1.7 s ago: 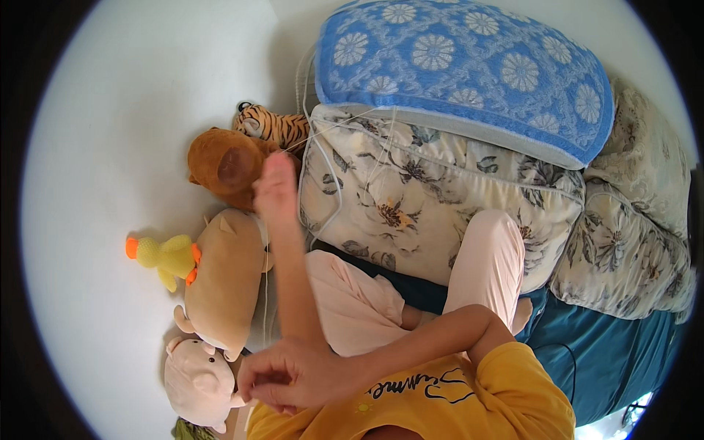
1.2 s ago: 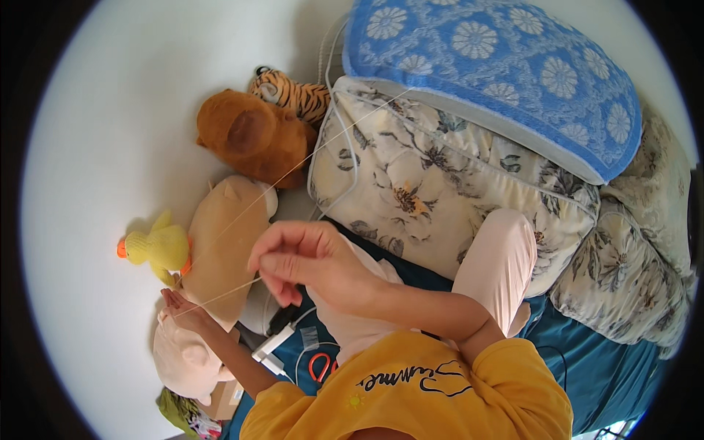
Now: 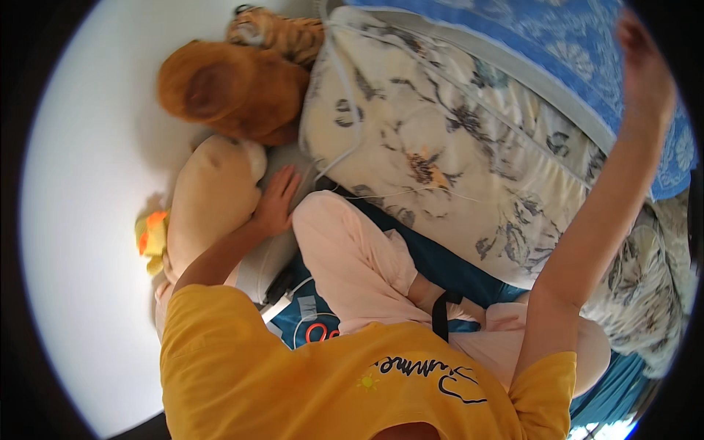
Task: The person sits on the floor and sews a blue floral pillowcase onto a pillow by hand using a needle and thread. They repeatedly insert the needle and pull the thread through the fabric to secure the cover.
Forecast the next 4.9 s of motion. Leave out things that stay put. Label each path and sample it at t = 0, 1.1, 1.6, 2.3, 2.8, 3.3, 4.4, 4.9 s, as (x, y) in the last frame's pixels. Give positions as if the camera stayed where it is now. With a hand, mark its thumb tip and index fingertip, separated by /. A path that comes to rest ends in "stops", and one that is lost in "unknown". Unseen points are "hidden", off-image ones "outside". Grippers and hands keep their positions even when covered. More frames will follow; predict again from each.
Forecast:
sewing needle with white thread: hidden (597, 122) (513, 58) (486, 43) (540, 87) (589, 126) (458, 33) (456, 33)
blue floral pillowcase: (561, 49) (561, 49) (538, 3) (530, 7) (554, 13) (555, 9) (533, 11) (534, 15)
left hand: (296, 205)/(299, 175) (314, 199)/(315, 175) outside (379, 4)/outside outside (373, 0)/outside (428, 21)/(392, 3) (426, 22)/(394, 2)

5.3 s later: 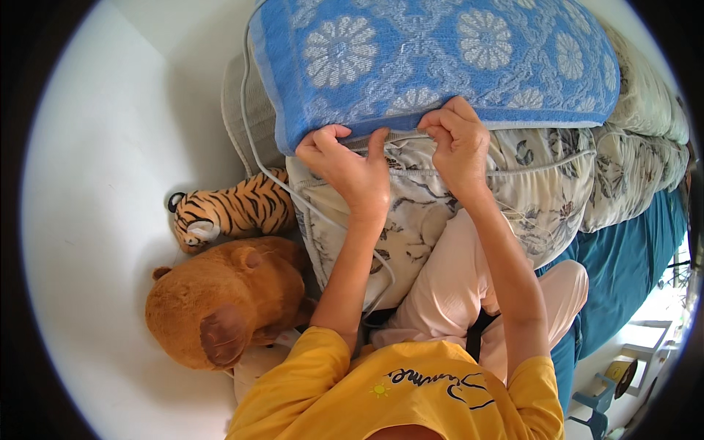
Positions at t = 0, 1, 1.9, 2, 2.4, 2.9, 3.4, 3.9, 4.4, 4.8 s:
sewing needle with white thread: (417, 130) (420, 132) (413, 128) (421, 128) (415, 126) (407, 126) (395, 126) (386, 126) (384, 121) (361, 131)
blue floral pillowcase: (442, 55) (445, 54) (445, 53) (446, 53) (447, 52) (450, 52) (467, 49) (495, 52) (517, 54) (504, 58)
left hand: (381, 131)/(345, 130) (388, 129)/(395, 139) (393, 125)/(399, 137) (392, 125)/(397, 138) (391, 125)/(396, 137) (392, 127)/(398, 138) (376, 134)/(373, 129) (376, 129)/(374, 124) (379, 126)/(374, 128) (358, 133)/(361, 136)
right hand: (437, 129)/(427, 126) (440, 129)/(430, 125) (429, 130)/(425, 124) (432, 131)/(430, 125) (426, 132)/(425, 125) (416, 136)/(412, 119) (414, 135)/(415, 126) (400, 135)/(402, 126) (397, 138)/(397, 124) (423, 159)/(424, 132)

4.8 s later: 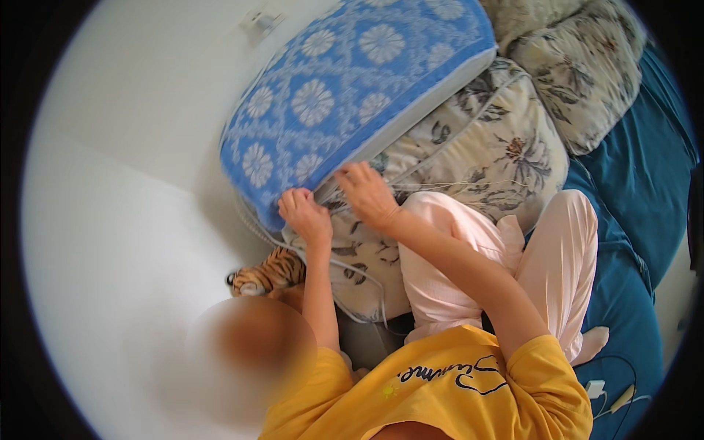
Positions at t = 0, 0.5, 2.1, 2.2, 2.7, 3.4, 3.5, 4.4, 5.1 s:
sewing needle with white thread: (307, 195) (297, 250) (326, 184) (326, 184) (329, 182) (320, 186) stops
blue floral pillowcase: (343, 93) (328, 102) (319, 114) stops
left hand: (307, 197)/(307, 198) (300, 253)/(298, 251) (314, 195)/(306, 205) (316, 195)/(305, 205) (318, 190)/(305, 202) (317, 190)/(305, 203) (318, 191)/(305, 203) (314, 197)/(307, 204) (311, 198)/(305, 205)
right hand: (353, 190)/(339, 174) (321, 247)/(308, 243) (334, 179)/(322, 178) (336, 177)/(324, 178) (334, 174)/(327, 176) (331, 180)/(322, 179) (331, 181)/(323, 179) (327, 186)/(314, 181) (328, 188)/(322, 183)

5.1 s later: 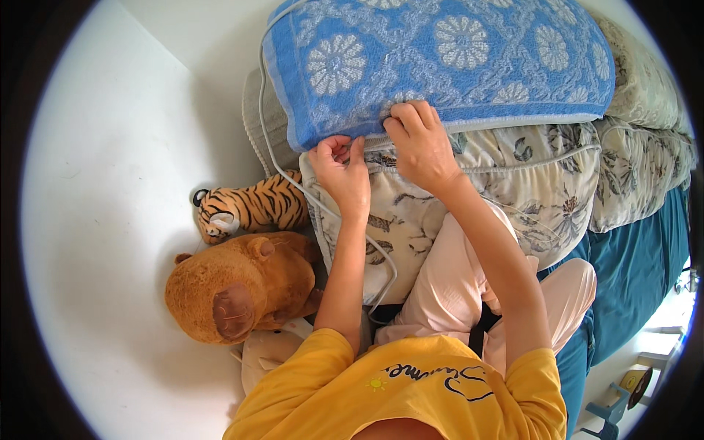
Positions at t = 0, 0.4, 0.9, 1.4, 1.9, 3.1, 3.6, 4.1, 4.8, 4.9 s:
sewing needle with white thread: (382, 132) (378, 130) (384, 130) (377, 130) (373, 132) (346, 142) (363, 142) (368, 137) (313, 162) (326, 185)
blue floral pillowcase: (438, 55) (437, 54) (434, 58) (438, 59) (440, 57) (459, 57) (454, 56) (454, 57) (460, 51) (460, 51)
left hand: (360, 138)/(347, 141) (358, 134)/(346, 143) (360, 132)/(348, 142) (357, 141)/(349, 138) (362, 138)/(362, 133) (337, 138)/(336, 138) (360, 138)/(358, 136) (362, 136)/(361, 136) (303, 173)/(310, 168) (310, 192)/(315, 188)
right hand: (396, 138)/(394, 129) (393, 132)/(392, 128) (398, 130)/(390, 120) (394, 133)/(387, 123) (392, 135)/(391, 125) (421, 148)/(410, 133) (411, 165)/(402, 153) (407, 176)/(400, 165) (412, 188)/(405, 174) (388, 202)/(380, 187)

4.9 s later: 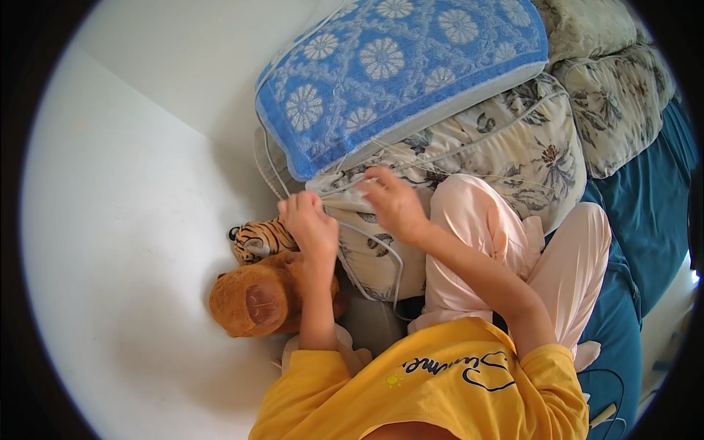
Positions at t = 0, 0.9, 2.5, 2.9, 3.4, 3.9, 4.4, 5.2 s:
sewing needle with white thread: (323, 198) (378, 258) (503, 237) (685, 149) (377, 151) (364, 151) (360, 149) (357, 150)
left hand: (313, 207)/(315, 202) (360, 166)/(344, 153) (86, 398)/(64, 348) (303, 166)/(291, 157) (327, 156)/(306, 164) (322, 161)/(320, 167) unknown
right hand: (375, 200)/(363, 189) (390, 276)/(390, 280) (554, 188)/(553, 163) unknown

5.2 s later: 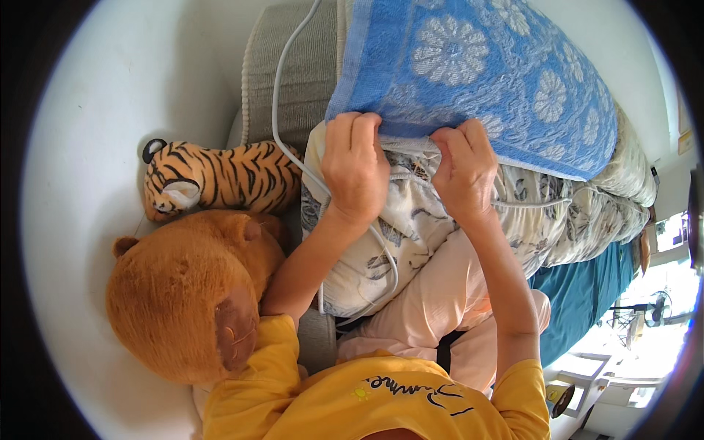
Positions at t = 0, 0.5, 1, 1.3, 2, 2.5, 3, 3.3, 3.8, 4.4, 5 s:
sewing needle with white thread: (429, 139) (427, 140) (426, 141) (422, 139) (427, 136) (417, 136) (423, 136) (411, 138) (400, 129) (391, 132) (391, 135)
left hand: (380, 126)/(374, 121) (396, 136)/(383, 128) (403, 136)/(386, 131) (402, 136)/(387, 132) (399, 129)/(384, 138) (394, 129)/(380, 141) (393, 133)/(383, 139) (392, 132)/(383, 137) (386, 134)/(386, 128) (382, 134)/(381, 133) (383, 127)/(382, 136)
right hand: (448, 147)/(440, 138) (443, 148)/(439, 139) (442, 142)/(438, 138) (441, 143)/(435, 135) (446, 145)/(437, 125) (432, 145)/(428, 126) (434, 145)/(433, 125) (424, 143)/(422, 124) (413, 143)/(413, 129) (412, 140)/(417, 133) (462, 161)/(461, 148)

